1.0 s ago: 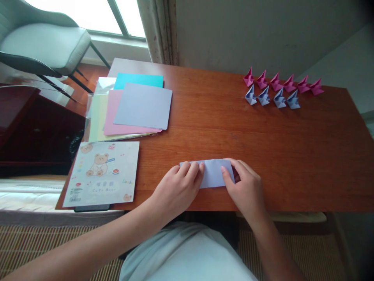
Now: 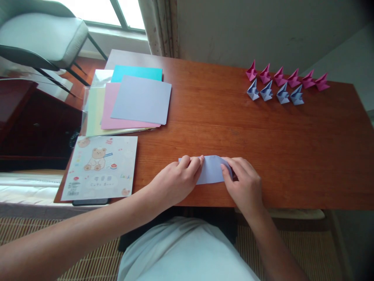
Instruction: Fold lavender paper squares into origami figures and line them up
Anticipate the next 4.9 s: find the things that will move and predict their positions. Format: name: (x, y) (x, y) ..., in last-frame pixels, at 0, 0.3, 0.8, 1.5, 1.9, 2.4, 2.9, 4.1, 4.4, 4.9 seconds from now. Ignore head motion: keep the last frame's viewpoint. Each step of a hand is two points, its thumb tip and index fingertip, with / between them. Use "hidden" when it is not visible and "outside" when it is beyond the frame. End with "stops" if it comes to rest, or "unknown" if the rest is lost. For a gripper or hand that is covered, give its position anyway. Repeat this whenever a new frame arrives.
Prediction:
left hand: (191, 172)/(202, 159) (194, 171)/(204, 158) (193, 172)/(203, 158) (193, 172)/(203, 159) (202, 185)/(208, 176) (201, 186)/(208, 174) stops
right hand: (225, 166)/(220, 159) (224, 176)/(214, 166) (219, 183)/(206, 181) (218, 185)/(207, 181) (218, 183)/(209, 178) (218, 183)/(210, 178) (218, 183)/(210, 178) (208, 156)/(211, 158) (207, 155)/(211, 158) (218, 166)/(224, 166)

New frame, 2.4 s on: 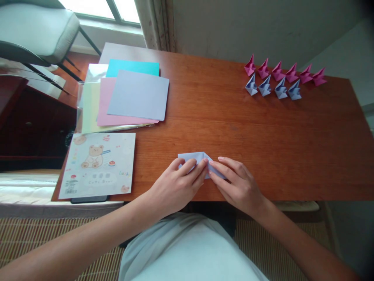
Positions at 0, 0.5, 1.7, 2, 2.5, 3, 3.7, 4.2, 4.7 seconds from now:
folded lavender paper: (203, 164) (204, 164) (206, 166) (206, 166) (206, 165) (207, 165) (203, 164) (205, 154) (205, 163)
left hand: (200, 181)/(207, 170) (200, 182)/(208, 169) (203, 185)/(207, 168) (202, 185)/(207, 168) (201, 183)/(208, 168) (203, 183)/(208, 170) (199, 175)/(204, 173) (200, 165)/(204, 161) (193, 160)/(200, 151)
right hand: (217, 178)/(209, 174) (217, 178)/(209, 174) (207, 152)/(209, 154) (206, 151)/(209, 153) (217, 162)/(223, 161) (232, 175)/(240, 178) (209, 170)/(212, 164) (202, 187)/(202, 168) (222, 157)/(222, 153)

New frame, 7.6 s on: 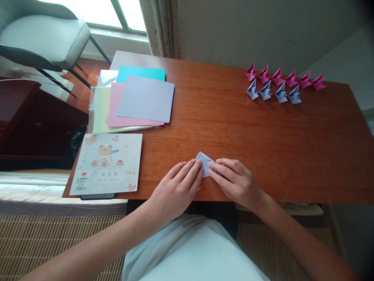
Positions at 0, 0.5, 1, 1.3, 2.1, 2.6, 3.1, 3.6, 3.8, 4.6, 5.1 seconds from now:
right hand: (217, 177)/(208, 174) (217, 177)/(207, 174) (203, 153)/(205, 155) (203, 153)/(205, 155) (211, 163)/(204, 158) (211, 165)/(204, 157) (212, 164)/(204, 157) (209, 157)/(206, 157) (203, 149)/(206, 151) stops

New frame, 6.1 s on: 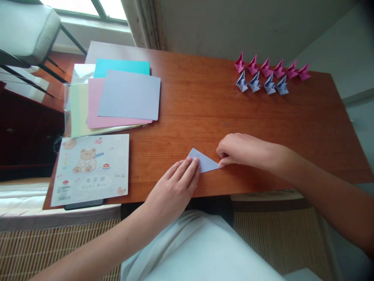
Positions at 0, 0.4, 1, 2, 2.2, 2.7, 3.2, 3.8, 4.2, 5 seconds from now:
folded lavender paper: (202, 162) (202, 161) (205, 165) (196, 159) (196, 159) (200, 156) (206, 162) (200, 170) (201, 170) (204, 173)
left hand: (192, 184)/(200, 168) (196, 178)/(201, 167) (200, 174)/(206, 155) (203, 168)/(199, 145) (203, 170)/(202, 146) (202, 168)/(199, 143) (202, 169)/(205, 151) (193, 161)/(198, 155) (190, 164)/(198, 156) (206, 172)/(202, 161)
right hand: (221, 166)/(228, 164) (220, 161)/(222, 161) (217, 165)/(212, 165) (196, 179)/(202, 147) (194, 175)/(198, 146) (206, 168)/(203, 147) (212, 160)/(204, 143) (213, 164)/(199, 158) (214, 166)/(200, 160) (216, 172)/(207, 153)

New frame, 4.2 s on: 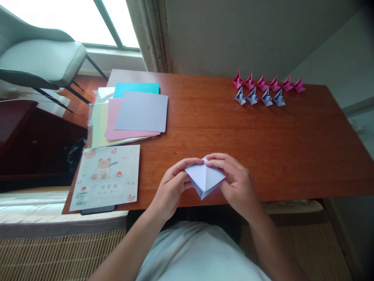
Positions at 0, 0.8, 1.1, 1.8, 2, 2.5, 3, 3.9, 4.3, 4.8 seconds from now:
folded lavender paper: (205, 177) (208, 180) (206, 180) (209, 180) (212, 181) (214, 181) (213, 182) (215, 183) (213, 184) (212, 183)
left hand: (195, 172)/(202, 164) (210, 178)/(206, 168) (206, 178)/(204, 170) (205, 182)/(205, 180) (205, 184)/(205, 182) (205, 185)/(210, 183) (205, 183)/(210, 182) (207, 184)/(212, 184) (207, 184)/(210, 184) (207, 182)/(208, 181)
right hand: (217, 174)/(204, 167) (219, 179)/(209, 161) (223, 181)/(216, 166) (221, 185)/(217, 180) (223, 186)/(220, 181) (218, 183)/(216, 182) (217, 181)/(214, 182) (217, 179)/(214, 182) (218, 179)/(215, 182) (221, 176)/(216, 178)

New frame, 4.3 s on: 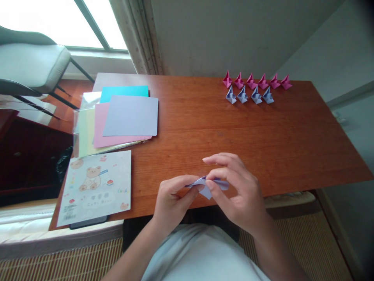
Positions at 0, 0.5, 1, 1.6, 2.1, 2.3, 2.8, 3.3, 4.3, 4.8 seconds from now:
folded lavender paper: (207, 187) (205, 185) (203, 179) (204, 182) (202, 177) (201, 176) (207, 185) (209, 190) (209, 187) (207, 183)
left hand: (202, 186)/(205, 186) (202, 185)/(202, 183) (197, 180)/(197, 177) (194, 184)/(195, 183) (195, 179)/(194, 176) (195, 177)/(195, 174) (203, 184)/(206, 182) (205, 186)/(211, 184) (199, 182)/(199, 183) (198, 179)/(198, 183)
right hand: (211, 181)/(208, 184) (214, 177)/(209, 180) (213, 182)/(209, 175) (214, 191)/(209, 187) (219, 175)/(214, 178) (219, 172)/(217, 178) (210, 173)/(206, 172) (209, 174)/(209, 179) (208, 172)/(207, 174) (206, 171)/(206, 173)

